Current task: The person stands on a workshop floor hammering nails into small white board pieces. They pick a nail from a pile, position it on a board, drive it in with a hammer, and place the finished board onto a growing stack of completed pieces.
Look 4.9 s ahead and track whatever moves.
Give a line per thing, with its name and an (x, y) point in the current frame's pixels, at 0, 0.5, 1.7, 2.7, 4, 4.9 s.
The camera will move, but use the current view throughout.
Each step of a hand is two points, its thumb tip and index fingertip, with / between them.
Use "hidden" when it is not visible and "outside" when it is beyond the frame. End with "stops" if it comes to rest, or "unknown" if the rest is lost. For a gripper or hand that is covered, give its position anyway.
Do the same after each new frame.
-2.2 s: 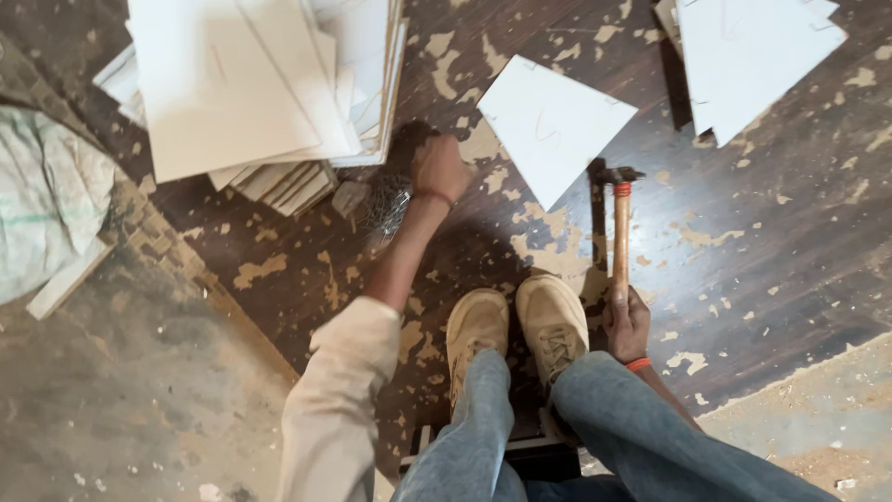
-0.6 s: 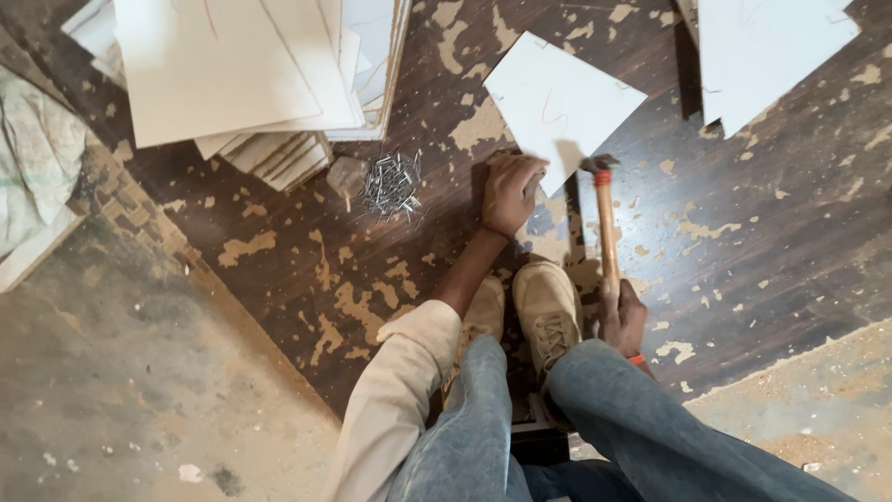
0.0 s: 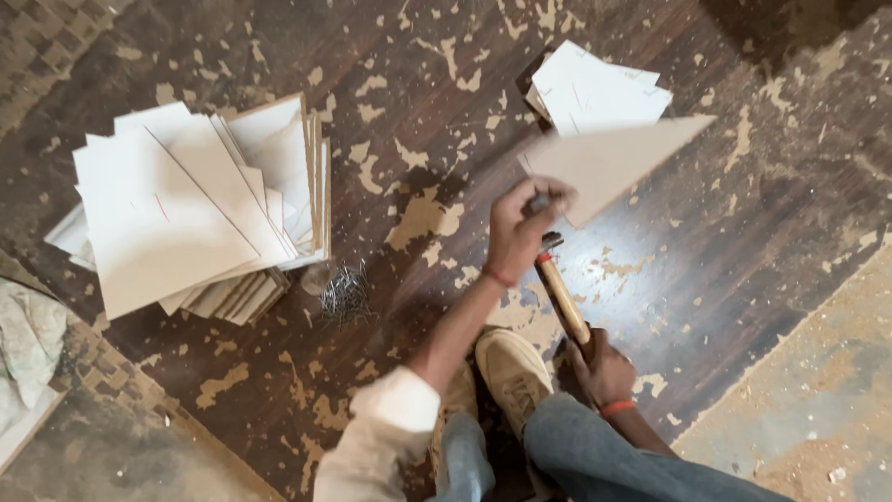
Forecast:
wooden-handled hammer: (560, 293) (575, 292) (571, 274) (533, 258) (556, 232) (500, 237)
white trapezoid board: (606, 160) (621, 125) (609, 106) stops
white trapezoid board: (156, 220) (156, 220) (443, 229) (456, 242) stops
left hand: (556, 203)/(559, 197) (457, 230)/(451, 213) (404, 257)/(407, 258) (341, 299)/(327, 295) (456, 202)/(460, 186) (464, 201)/(453, 176)
right hand: (571, 342)/(597, 329) (654, 188)/(651, 141) (572, 284)/(598, 277) (538, 276)/(562, 262) (558, 282)/(551, 281) (534, 280)/(532, 287)

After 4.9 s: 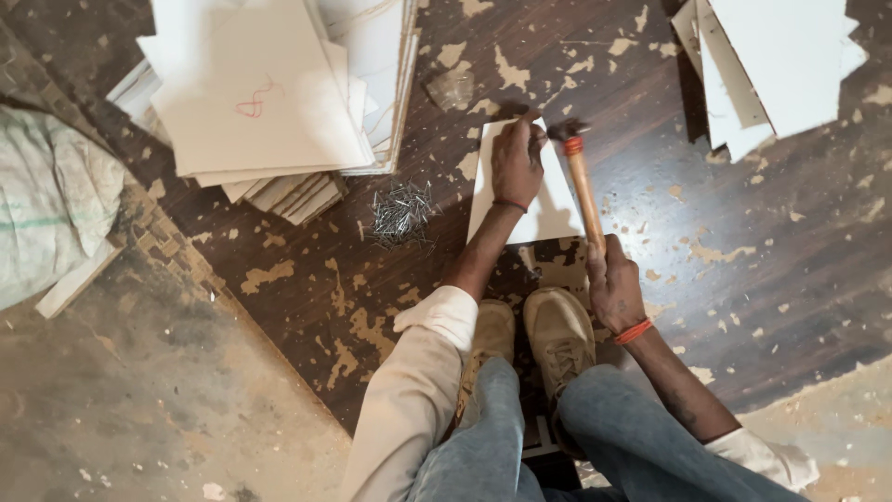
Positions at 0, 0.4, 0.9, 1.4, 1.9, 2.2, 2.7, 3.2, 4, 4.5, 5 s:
wooden-handled hammer: (584, 195) (659, 207) (657, 205) (653, 208) (673, 254) (622, 294) (602, 275) (667, 277) (664, 274) (661, 273) (672, 271)
white trapezoid board: (521, 185) (523, 186) (523, 186) (523, 186) (515, 183) (514, 184) (512, 180) (565, 161) (564, 168) stops
left hand: (541, 139)/(538, 108) (477, 174)/(471, 164) (402, 199)/(399, 195) (440, 198)/(438, 187) (563, 209)/(566, 198) (560, 213)/(567, 208) (557, 213)/(566, 193) (574, 205)/(575, 193) (496, 217)/(495, 198) (509, 196)/(508, 179) (505, 146)/(506, 137)
right hand: (595, 244)/(588, 249) (653, 249)/(646, 263) (650, 247)/(640, 260) (646, 248)/(635, 263) (661, 298)/(633, 305) (623, 340)/(608, 349) (608, 317)/(610, 318) (654, 312)/(646, 325) (652, 311)/(643, 321) (649, 309)/(640, 325) (658, 318)/(636, 324)

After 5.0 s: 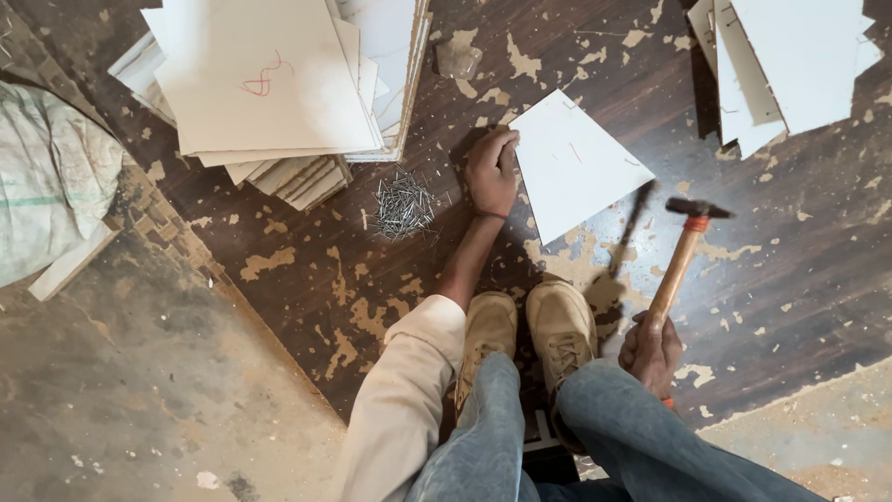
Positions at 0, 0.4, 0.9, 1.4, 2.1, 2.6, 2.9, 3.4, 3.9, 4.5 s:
wooden-handled hammer: (677, 268) (572, 200) (570, 207) (645, 261) (627, 287) (585, 283) (591, 287) (637, 305) (649, 325) (646, 298)
white trapezoid board: (571, 163) (577, 165) (579, 163) (572, 164) (572, 164) (571, 161) (572, 160) (558, 158) (808, 54) (796, 62)
white trapezoid board with red scribble: (265, 75) (265, 75) (265, 75) (265, 75) (265, 75) (265, 75) (265, 75) (265, 75) (265, 75) (297, 72)
left hand: (511, 138)/(513, 129) (520, 144)/(523, 133) (524, 139)/(520, 127) (467, 196)/(455, 181) (535, 212)/(535, 208) (531, 216)/(538, 208) (534, 217)/(541, 203) (516, 210)/(526, 205) (511, 213)/(498, 185) (320, 93)/(205, 28)
right hand: (660, 315)/(637, 321) (598, 259)/(589, 270) (593, 257)/(590, 266) (650, 311)/(635, 327) (628, 333)/(619, 354) (603, 326)/(601, 338) (598, 340)/(604, 334) (631, 341)/(662, 324) (760, 111)/(746, 112) (626, 298)/(654, 296)

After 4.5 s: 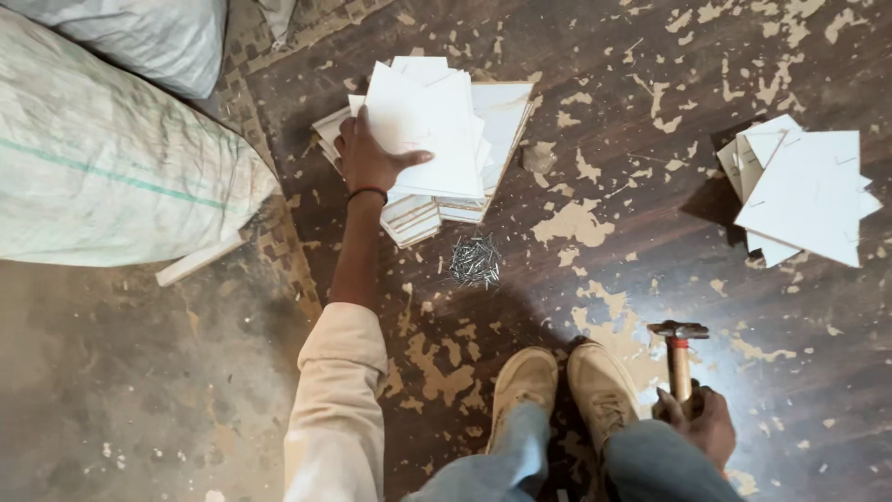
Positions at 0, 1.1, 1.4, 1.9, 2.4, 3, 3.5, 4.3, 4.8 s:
wooden-handled hammer: (679, 374) (681, 370) (680, 372) (675, 300) (662, 315) (666, 308) (638, 257) (672, 287) (676, 289)
white trapezoid board with red scribble: (422, 135) (596, 244) (592, 239) (592, 239) (592, 239) (577, 245) (572, 251) (583, 252) (569, 254)
left hand: (426, 160)/(362, 107) (565, 252)/(602, 242) (482, 282)/(481, 261) (450, 288)/(445, 284) (462, 270)/(460, 263) (586, 222)/(589, 214) (588, 226)/(590, 208) (564, 230)/(560, 219) (473, 256)/(468, 249)
right hand: (660, 394)/(690, 400) (660, 394)/(691, 405) (661, 392)/(691, 402) (650, 342)/(680, 331) (645, 361)/(679, 351) (656, 376)/(658, 374) (637, 329)/(631, 335) (668, 350)/(670, 356) (668, 347)/(668, 358)

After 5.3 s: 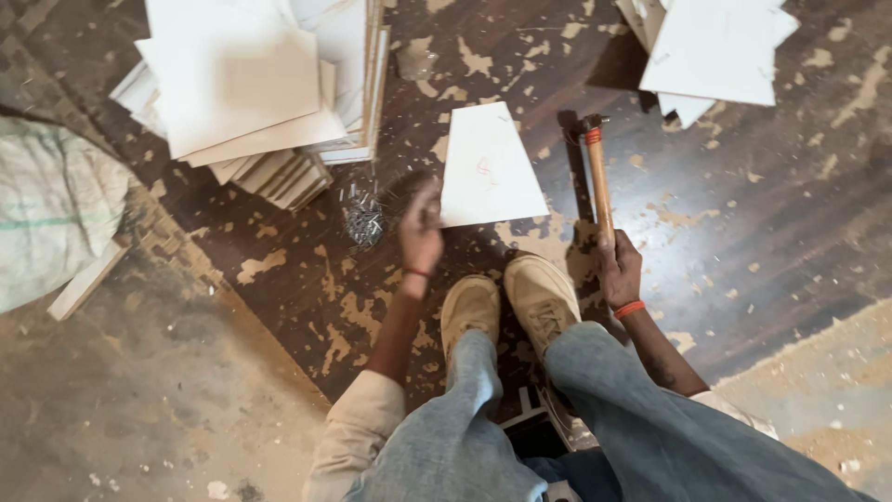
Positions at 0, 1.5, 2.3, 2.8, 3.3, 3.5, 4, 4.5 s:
wooden-handled hammer: (601, 190) (579, 252) (630, 252) (634, 251) (634, 255) (640, 253) (570, 192) (543, 192)
white trapezoid board with red scribble: (488, 169) (482, 168) (509, 162) (529, 150) stops
left hand: (432, 201)/(437, 187) (530, 199)/(534, 184) (565, 180)/(569, 169) (405, 193)/(391, 186) (449, 170)/(444, 160) (475, 129)/(474, 122) (479, 130)/(478, 123) (488, 134)/(485, 118)
right hand: (603, 238)/(602, 249) (593, 299)/(584, 312) (626, 296)/(621, 309) (630, 291)/(624, 314) (629, 293)/(623, 310) (634, 297)/(622, 314) (580, 242)/(569, 256) (558, 237)/(558, 254)

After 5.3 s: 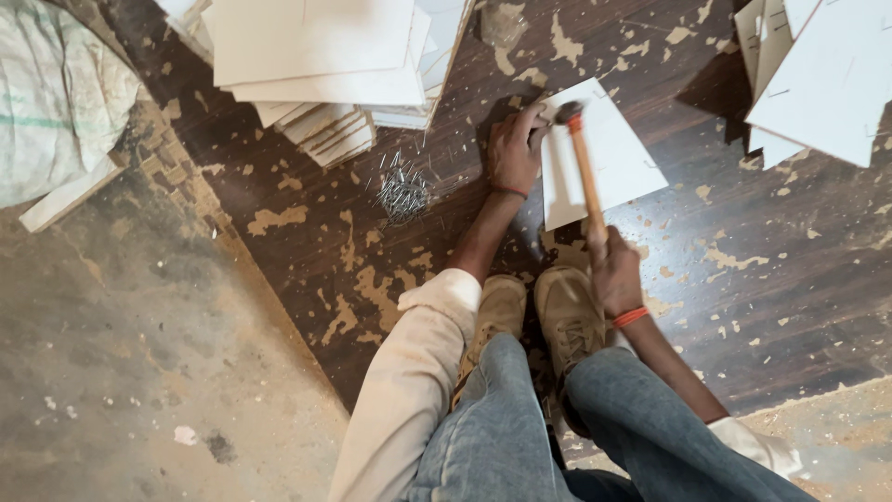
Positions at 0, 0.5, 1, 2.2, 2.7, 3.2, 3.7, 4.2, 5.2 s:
wooden-handled hammer: (585, 179) (659, 300) (656, 303) (616, 282) (608, 265) (709, 337) (709, 337) (659, 310) (660, 274)
white trapezoid board with red scribble: (595, 153) (588, 157) (588, 157) (578, 142) (578, 140) (623, 169) outside (837, 88) (837, 88)
white trapezoid board: (307, 28) (307, 28) (307, 28) (307, 28) (307, 28) (307, 28) (307, 28) (307, 28) (499, 103)
left hand: (547, 122)/(545, 97) (441, 161)/(432, 154) (456, 177)/(457, 171) (544, 199)/(556, 183) (544, 200)/(555, 183) (559, 226)/(571, 220) (398, 239)/(390, 220) (387, 135)/(335, 80) (427, 91)/(422, 92)
right hand: (597, 232)/(595, 242) (645, 328)/(641, 335) (623, 307)/(620, 318) (610, 310)/(605, 321) (610, 304)/(608, 313) (637, 274)/(637, 249) outside (667, 257)/(700, 236) (633, 284)/(658, 276)

